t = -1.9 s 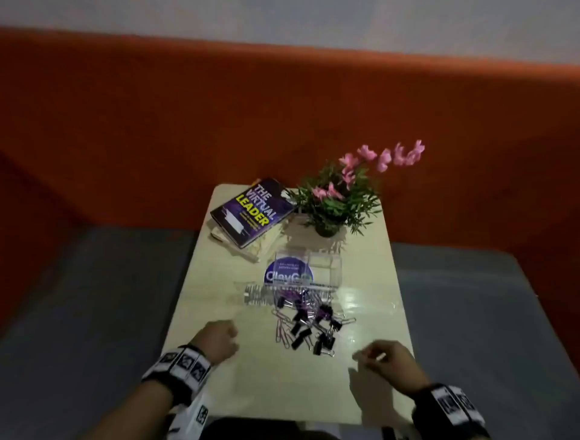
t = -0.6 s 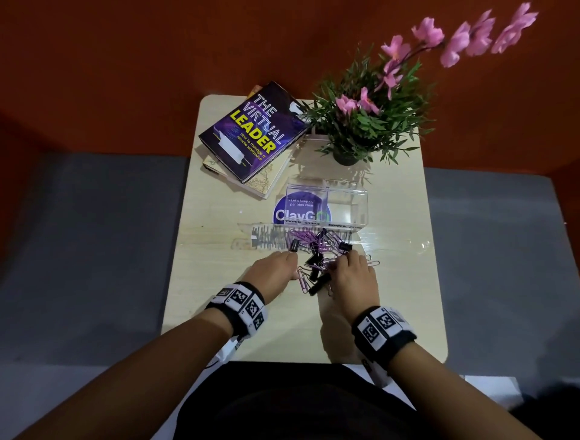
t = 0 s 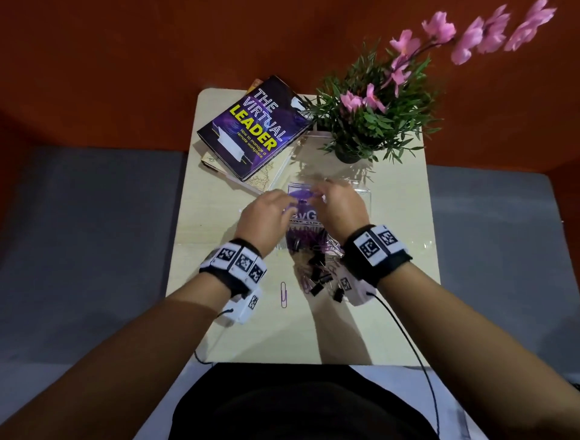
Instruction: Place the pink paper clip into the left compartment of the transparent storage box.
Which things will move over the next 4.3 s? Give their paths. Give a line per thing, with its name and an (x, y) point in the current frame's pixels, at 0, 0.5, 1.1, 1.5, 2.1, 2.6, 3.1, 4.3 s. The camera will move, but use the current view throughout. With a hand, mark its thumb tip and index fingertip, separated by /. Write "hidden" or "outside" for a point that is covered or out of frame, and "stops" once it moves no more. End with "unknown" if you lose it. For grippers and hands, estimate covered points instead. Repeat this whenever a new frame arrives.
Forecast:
left hand: (294, 208)/(294, 201) (303, 245)/(307, 229) (288, 252)/(293, 238) (304, 238)/(299, 242) (287, 247)/(289, 245) (280, 251)/(284, 250) (272, 245)/(277, 239) (284, 290)/(277, 282)
right hand: (313, 198)/(310, 197) (337, 249)/(335, 237) (326, 255)/(335, 253) (342, 247)/(349, 251) (336, 249)/(331, 249) (350, 250)/(353, 250) (337, 275)/(342, 272) (315, 208)/(309, 202)

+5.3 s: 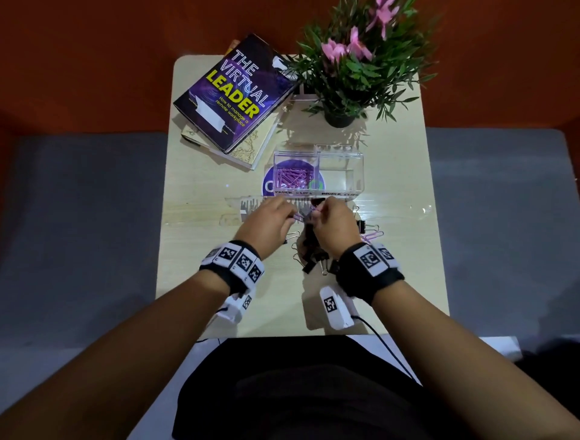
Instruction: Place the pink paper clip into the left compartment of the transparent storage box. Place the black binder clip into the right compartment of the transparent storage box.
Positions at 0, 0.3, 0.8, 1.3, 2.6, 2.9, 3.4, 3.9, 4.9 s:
pink paper clip: (373, 235) (382, 208) hidden hidden hidden hidden hidden hidden hidden
left hand: (292, 218)/(294, 212) (299, 218)/(299, 213) (320, 243)/(315, 241) (318, 239)/(317, 241) (344, 257)/(335, 257) (302, 208)/(296, 214) (292, 176)/(287, 153) (312, 279)/(309, 231) (306, 222)/(308, 223)
right hand: (316, 212)/(316, 215) (384, 214)/(384, 211) (373, 247)/(374, 238) (368, 242)/(371, 243) (368, 252)/(366, 253) (362, 212)/(369, 214) (307, 168)/(306, 154) (328, 292)/(338, 240) (333, 162)/(336, 155)

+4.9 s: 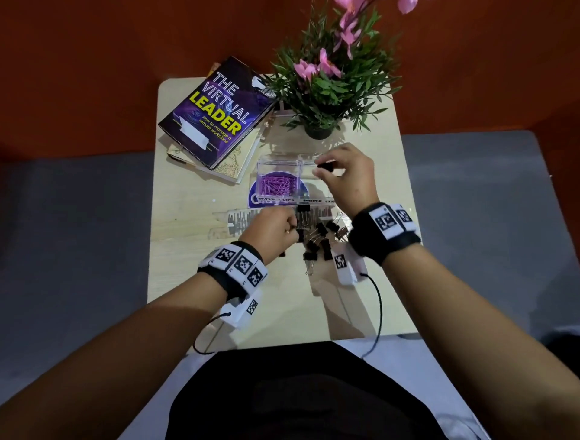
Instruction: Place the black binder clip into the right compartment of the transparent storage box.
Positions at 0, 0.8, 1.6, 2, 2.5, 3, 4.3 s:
black binder clip: hidden hidden hidden (330, 231) (330, 231) (330, 231) (348, 196)
black binder clip: hidden (310, 249) (310, 249) (310, 249) (310, 249) (312, 250) (324, 175)
black binder clip: (325, 167) (331, 183) (331, 183) (331, 183) (331, 183) (331, 183) hidden
black binder clip: hidden (300, 236) (293, 237) (320, 166) (309, 148) stops
black binder clip: hidden hidden (338, 235) (334, 169) hidden hidden hidden
left hand: (291, 231)/(293, 232) (300, 263)/(309, 222) (292, 241)/(292, 238) (311, 174)/(309, 168) (282, 272)/(284, 258) (306, 242)/(309, 242) (327, 182)/(322, 175)
right hand: (312, 172)/(315, 166) (321, 270)/(318, 218) (333, 242)/(330, 234) (322, 176)/(320, 164) (347, 245)/(344, 240) (349, 251)/(349, 235) (348, 206)/(353, 197)

